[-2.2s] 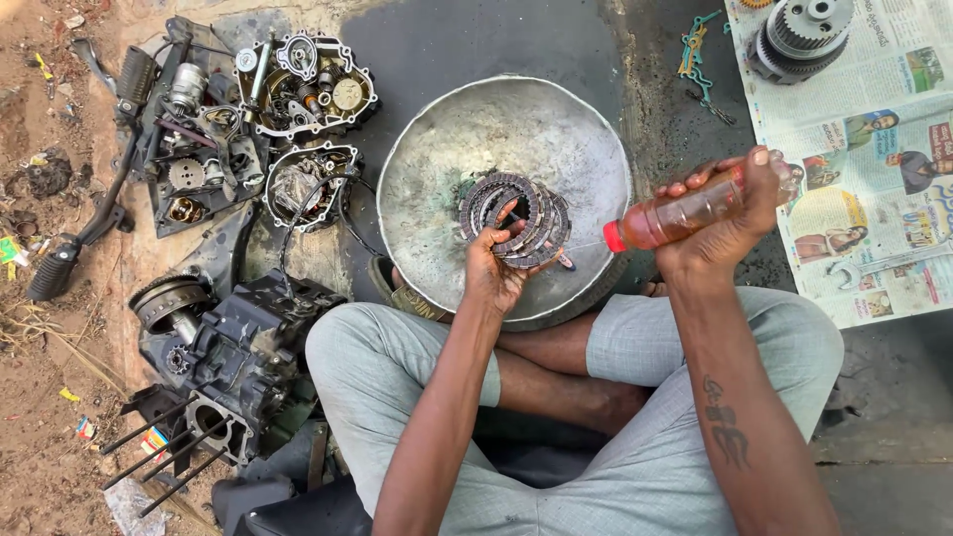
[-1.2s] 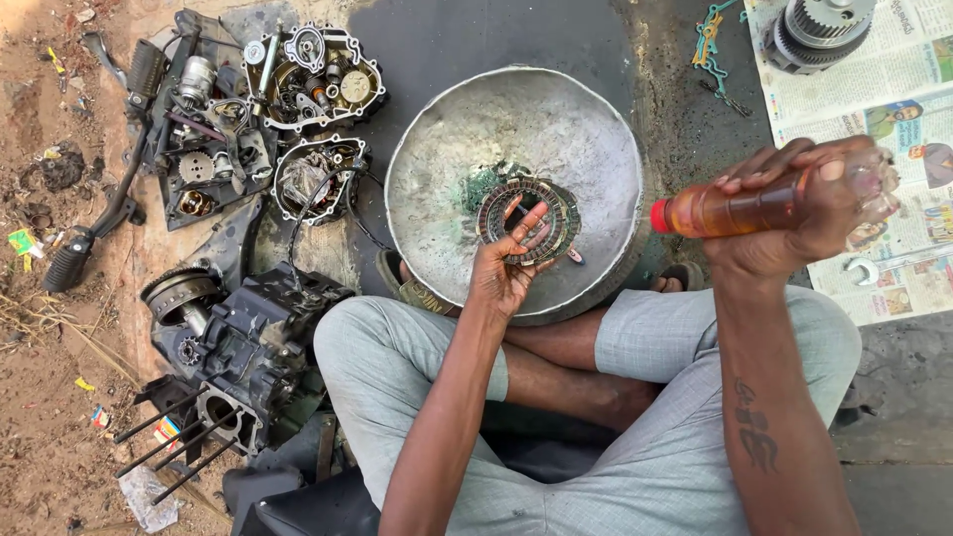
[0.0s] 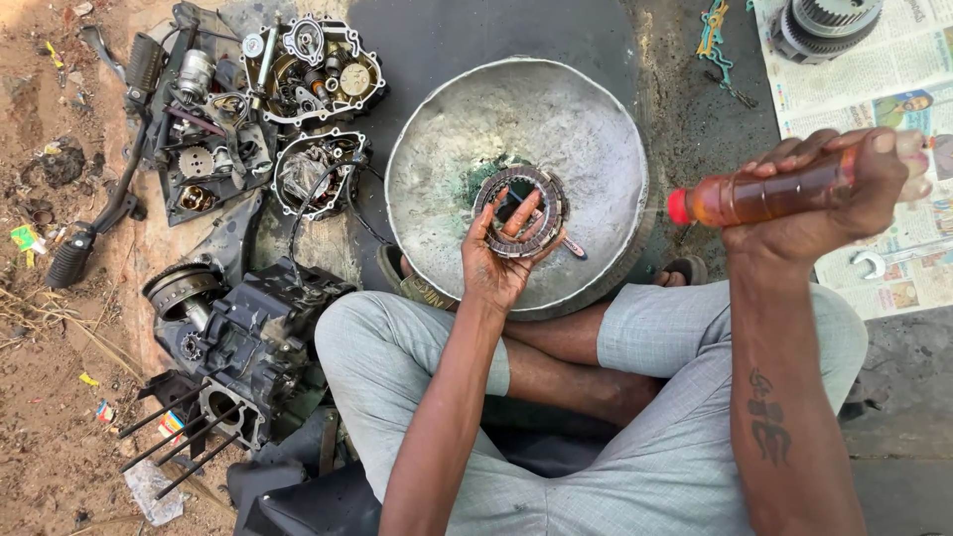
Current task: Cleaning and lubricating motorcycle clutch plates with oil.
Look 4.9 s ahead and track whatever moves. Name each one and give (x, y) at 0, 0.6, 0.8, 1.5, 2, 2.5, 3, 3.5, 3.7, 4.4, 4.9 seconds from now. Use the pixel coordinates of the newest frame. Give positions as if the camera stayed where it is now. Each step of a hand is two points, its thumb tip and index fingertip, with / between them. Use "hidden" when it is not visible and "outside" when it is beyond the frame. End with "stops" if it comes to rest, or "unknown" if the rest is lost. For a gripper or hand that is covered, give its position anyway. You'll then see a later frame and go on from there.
stack of ring-shaped clutch plates: (520, 211) (517, 210) (513, 204) (511, 199) (498, 210) (512, 202) (509, 199) (513, 191) (519, 193) (533, 187) (539, 196)
plastic oil bottle with red cap: (795, 185) (778, 198) (770, 199) (785, 188) (745, 195) (724, 170) (727, 204) (733, 234) (732, 257) (704, 268) (669, 221)
left hand: (484, 208)/(504, 189) (509, 230)/(511, 187) (516, 220)/(502, 185) (508, 197)/(508, 201) (496, 184)/(492, 189) (476, 176)/(506, 169) (480, 179)/(523, 182) (521, 195)/(535, 181) (527, 198)/(541, 186) (562, 225)/(559, 201) (559, 237)/(560, 213)
right hand: (872, 150)/(820, 165) (874, 149)/(817, 164) (867, 148)/(812, 165) (866, 149)/(815, 165) (808, 151)/(775, 166) (752, 136)/(748, 130) (742, 192)/(751, 162) (715, 254)/(759, 190) (708, 287)/(731, 214) (673, 299)/(711, 224) (651, 222)/(684, 186)

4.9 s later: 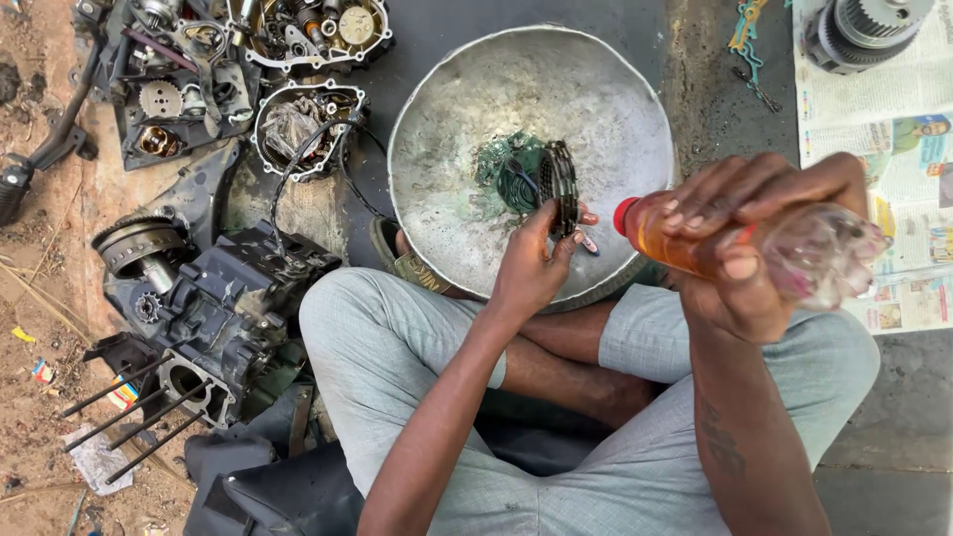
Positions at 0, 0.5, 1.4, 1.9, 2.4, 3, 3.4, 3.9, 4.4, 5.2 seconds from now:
stack of ring-shaped clutch plates: (560, 188) (580, 210) (535, 189) (537, 199) (559, 191) (549, 182) (544, 200) (546, 215) (559, 224) (569, 211)
plastic oil bottle with red cap: (744, 244) (768, 195) (743, 217) (754, 216) (790, 209) (776, 210) (831, 178) (818, 169) (813, 167) (828, 167)
left hand: (577, 234)/(581, 208) (552, 258)/(577, 234) (526, 176)/(522, 184) (481, 178)/(499, 206) (535, 169)/(534, 197) (514, 152)/(516, 185) (500, 174)/(495, 214) (498, 181)/(493, 220) (532, 207)/(510, 223) (576, 244)/(560, 245)
right hand: (731, 245)/(762, 206) (750, 191)/(790, 152) (762, 201)/(760, 181) (777, 205)/(778, 181) (832, 191)/(819, 168) (799, 189)/(790, 186) (901, 147)/(856, 161) (890, 137)/(848, 145) stops

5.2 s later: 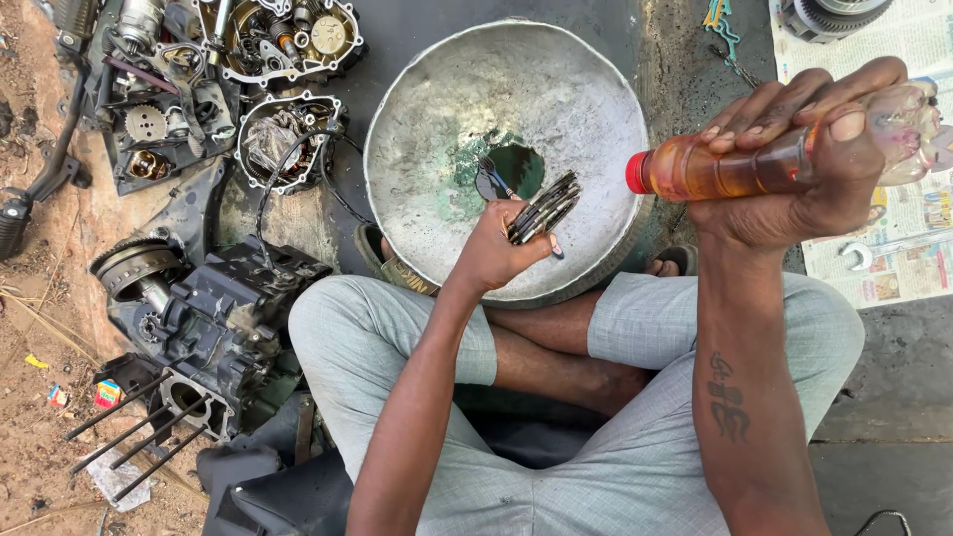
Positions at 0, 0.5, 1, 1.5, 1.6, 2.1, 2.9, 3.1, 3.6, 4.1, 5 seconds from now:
stack of ring-shaped clutch plates: (543, 208) (545, 212) (548, 204) (536, 193) (530, 193) (534, 194) (528, 196) (525, 194) (509, 187) (484, 181) (492, 179)
plastic oil bottle with red cap: (786, 153) (773, 159) (755, 159) (669, 120) (666, 122) (654, 124) (644, 148) (645, 151) (646, 152) (646, 163) (673, 162)
left hand: (552, 241)/(537, 243) (557, 243)/(544, 249) (574, 237)/(555, 239) (519, 199)/(558, 209) (512, 198)/(554, 205) (503, 199)/(561, 201) (513, 186)/(557, 198) (523, 202)/(556, 197) (525, 204)/(536, 173) (459, 171)/(482, 141) (457, 148)/(465, 137)
right hand: (839, 123)/(809, 124) (828, 114)/(805, 122) (797, 114)/(791, 117) (705, 91)/(695, 83) (686, 100)/(676, 90) (614, 137)/(678, 90) (610, 153)/(679, 109) (609, 156)/(678, 114) (596, 160)/(667, 114) (602, 173)/(660, 123) (651, 164)/(696, 126)

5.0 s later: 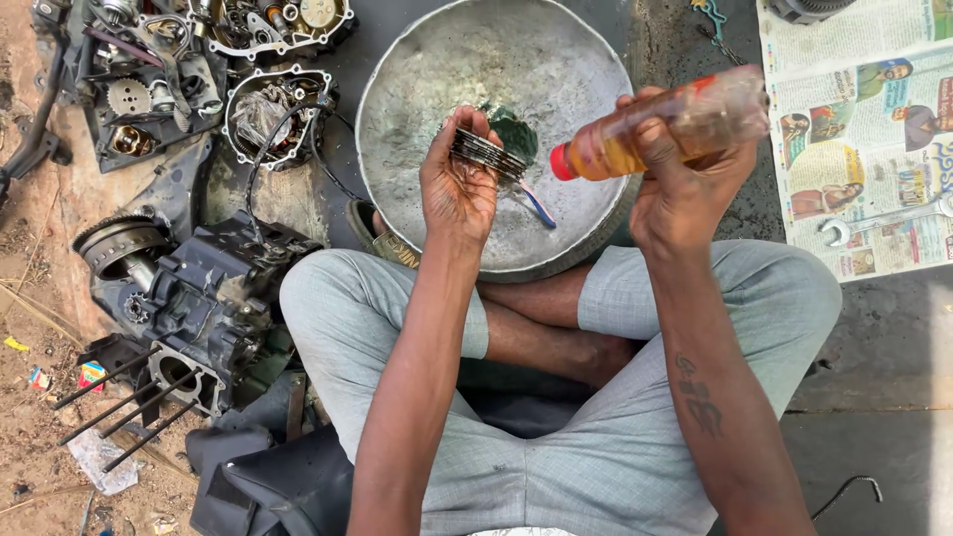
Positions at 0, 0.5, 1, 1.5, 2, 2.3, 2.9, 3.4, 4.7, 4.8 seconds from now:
stack of ring-shaped clutch plates: (485, 155) (479, 142) (478, 159) (501, 185) (519, 164) (519, 161) (508, 161) (498, 153) (505, 122) (510, 128)
plastic oil bottle with red cap: (663, 128) (650, 130) (665, 119) (675, 99) (666, 103) (664, 101) (634, 127) (647, 130) (685, 116) (674, 118)
left hand: (450, 124)/(458, 113) (426, 137)/(439, 120) (425, 161)/(433, 147) (470, 183)/(485, 180) (534, 193)/(544, 188) (537, 189)/(548, 169) (478, 127)/(524, 131) (478, 129)/(509, 121) (527, 136)/(542, 131) (534, 144)/(546, 138)
right hand: (641, 130)/(685, 93) (648, 122)/(673, 99) (677, 104)/(687, 84) (672, 90)/(698, 66) (656, 94)/(684, 63) (645, 96)/(683, 59) (604, 123)/(641, 85) (621, 133)/(652, 102) (667, 120)/(711, 72) (664, 115)/(701, 71)

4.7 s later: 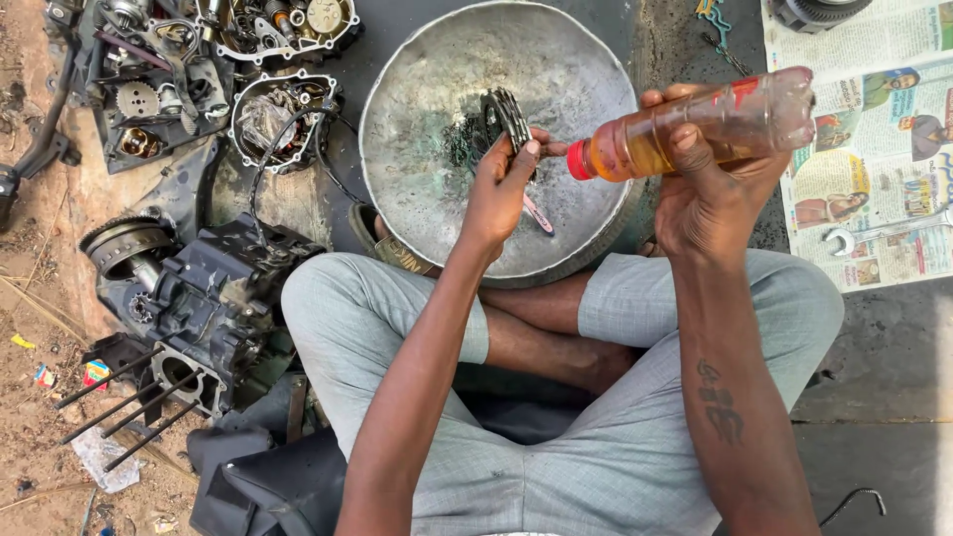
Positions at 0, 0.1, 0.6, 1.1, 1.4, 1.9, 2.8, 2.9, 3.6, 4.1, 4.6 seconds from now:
stack of ring-shaped clutch plates: (509, 128) (514, 135) (526, 147) (529, 167) (535, 171) (541, 177) (518, 162) (519, 165) (516, 161) (516, 152) (522, 150)
plastic oil bottle with red cap: (694, 130) (683, 130) (694, 145) (736, 164) (762, 173) (781, 155) (761, 141) (774, 134) (783, 134) (798, 140) (779, 152)
left hand: (532, 143)/(546, 138) (539, 152)/(551, 145) (553, 181)/(556, 171) (543, 217)/(552, 206) (539, 226)/(555, 210) (530, 229)/(548, 204) (471, 169)/(488, 163) (467, 175)/(484, 169) (462, 173)/(477, 172) (463, 161)/(481, 154) (515, 132)/(526, 132)
right hand: (675, 134)/(721, 85) (672, 128)/(710, 83) (783, 107)/(725, 108) (754, 138)/(766, 115) (784, 162)/(772, 139) (870, 134)/(822, 118) (833, 90)/(793, 112) (855, 87)/(804, 113) (873, 97)/(806, 121) (898, 100)/(816, 127) (857, 108)/(813, 120)

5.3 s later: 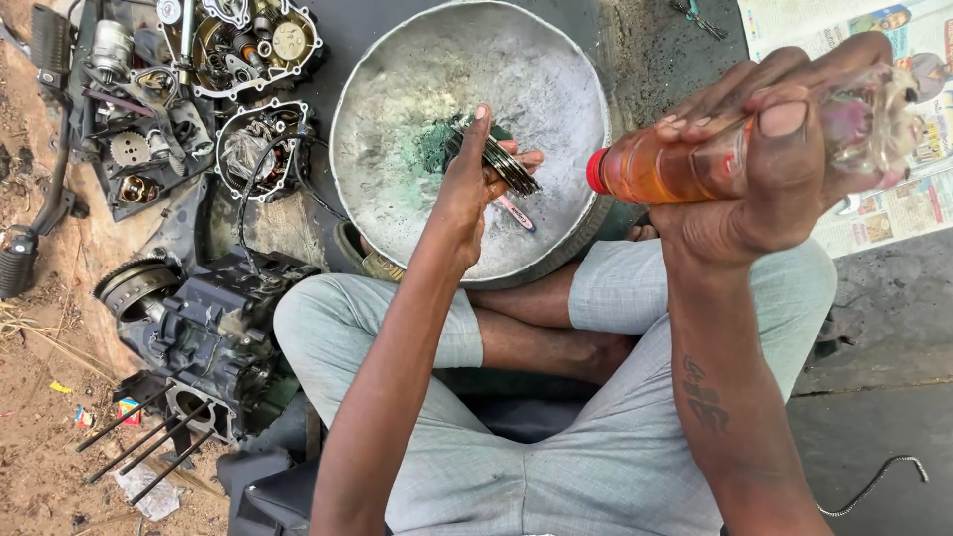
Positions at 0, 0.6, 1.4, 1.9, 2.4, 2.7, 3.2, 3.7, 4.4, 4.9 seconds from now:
stack of ring-shaped clutch plates: (499, 159) (497, 161) (484, 149) (479, 146) (466, 159) (463, 160) (445, 152) (443, 152) (447, 150) (448, 158)
plastic oil bottle with red cap: (749, 152) (744, 157) (699, 147) (649, 123) (665, 133) (658, 130) (679, 122) (699, 83) (687, 84) (712, 59)
left hand: (477, 112)/(505, 138) (463, 113)/(514, 147) (425, 97)/(484, 123) (440, 103)/(477, 117) (446, 118)/(463, 130) (441, 120)/(458, 134) (454, 140)/(464, 143) (453, 148)/(458, 147) (465, 163)/(470, 159) (463, 156)/(467, 155)
right hand: (778, 109)/(771, 100) (784, 133)/(766, 110) (719, 110)/(724, 105) (715, 66)/(693, 83) (687, 110)/(662, 102) (679, 118)/(662, 101) (699, 141)/(658, 111) (684, 113)/(666, 124) (672, 72)/(723, 71) (692, 57)/(739, 43)

